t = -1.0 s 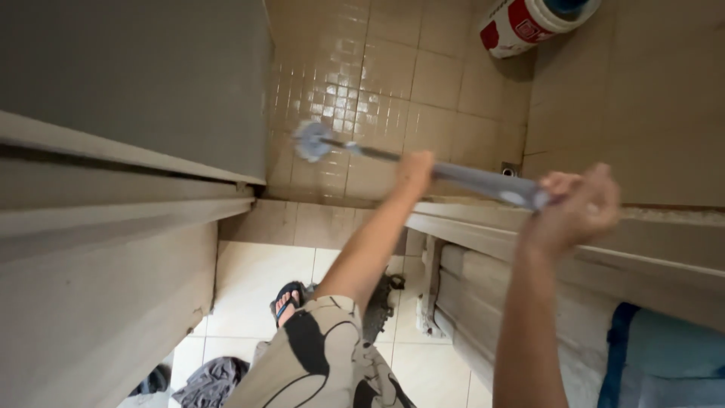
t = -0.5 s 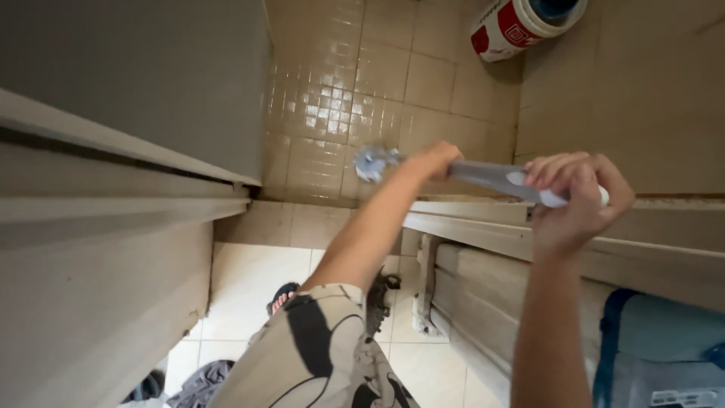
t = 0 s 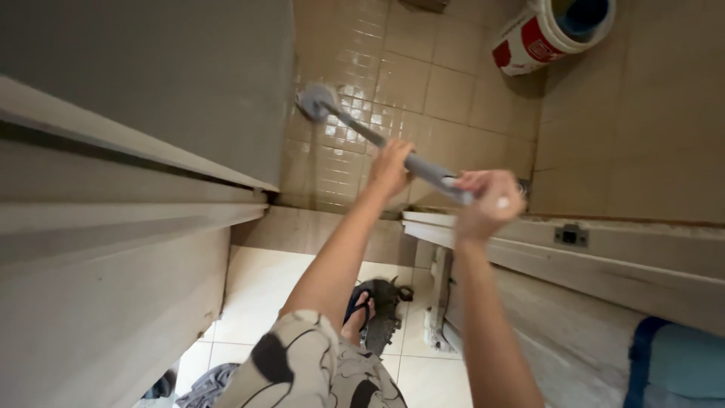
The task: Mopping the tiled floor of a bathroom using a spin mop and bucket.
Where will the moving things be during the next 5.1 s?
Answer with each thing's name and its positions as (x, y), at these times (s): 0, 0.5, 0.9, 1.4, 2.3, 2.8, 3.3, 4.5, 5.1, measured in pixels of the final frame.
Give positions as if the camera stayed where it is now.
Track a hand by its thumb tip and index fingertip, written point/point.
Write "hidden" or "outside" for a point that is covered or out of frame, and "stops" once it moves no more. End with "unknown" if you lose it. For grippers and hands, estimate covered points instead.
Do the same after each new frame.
spin mop with grey handle: (410, 162) (460, 222) (468, 282) (360, 314) (384, 349) (384, 374) (524, 395) outside (361, 363)
left hand: (412, 172)/(414, 154) (467, 230)/(466, 214) (487, 280)/(484, 255) (377, 291)/(375, 275) (398, 326)/(391, 311) (392, 338)/(388, 324) (520, 365)/(517, 354) (574, 407)/(571, 394) (373, 339)/(372, 326)
right hand: (495, 174)/(478, 188) (583, 202)/(556, 232) (553, 288)/(539, 304) (522, 368)/(501, 383) outside outside outside outside outside

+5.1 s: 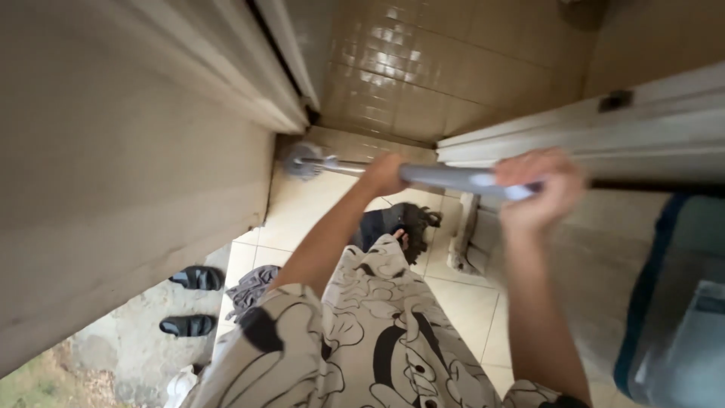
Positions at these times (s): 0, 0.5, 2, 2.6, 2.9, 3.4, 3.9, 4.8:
spin mop with grey handle: (404, 172) (491, 176) (504, 197) outside outside outside outside outside
left hand: (410, 184)/(410, 175) (490, 189)/(490, 177) (505, 207)/(507, 198) outside outside outside outside outside
right hand: (558, 164)/(530, 179) (671, 191)/(637, 214) (685, 213)/(673, 212) outside outside outside outside outside

